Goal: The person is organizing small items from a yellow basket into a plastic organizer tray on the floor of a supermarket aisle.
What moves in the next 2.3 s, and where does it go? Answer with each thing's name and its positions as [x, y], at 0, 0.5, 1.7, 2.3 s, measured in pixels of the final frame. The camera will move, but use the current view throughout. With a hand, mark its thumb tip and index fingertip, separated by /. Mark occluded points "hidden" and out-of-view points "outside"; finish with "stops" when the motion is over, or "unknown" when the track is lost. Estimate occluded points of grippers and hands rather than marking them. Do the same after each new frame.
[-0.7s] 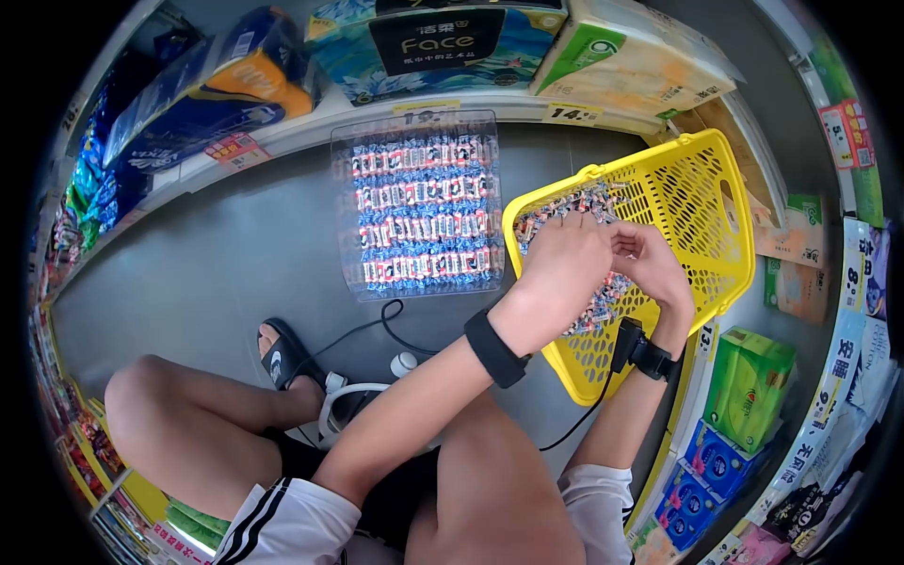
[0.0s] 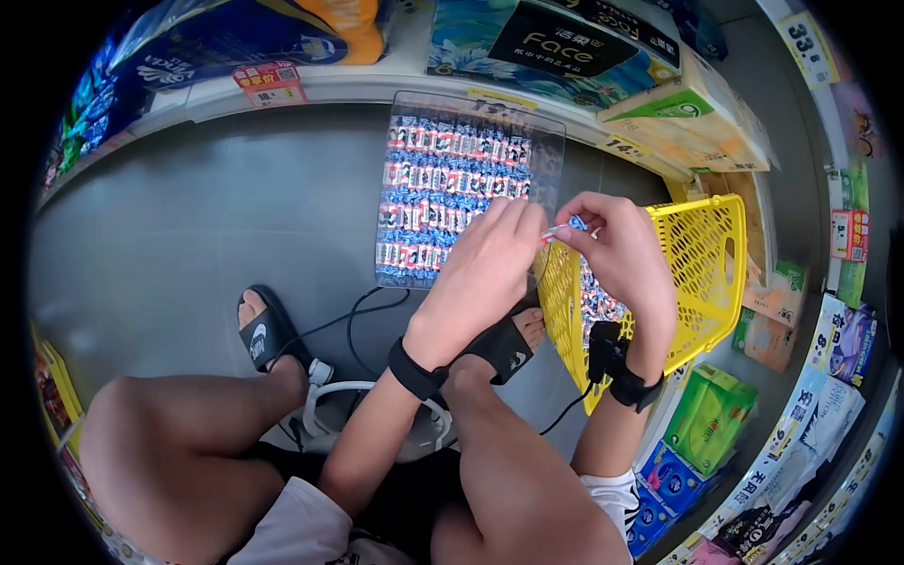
blue and white wrapped candy: [561, 229] [447, 166] hidden [423, 134]
left hand: [536, 240]/[536, 227] [447, 175]/[437, 171] [425, 157]/[422, 137] [423, 188]/[413, 142]
right hand: [564, 231]/[569, 218] [460, 152]/[459, 134] [437, 134]/[430, 129] [434, 137]/[429, 120]

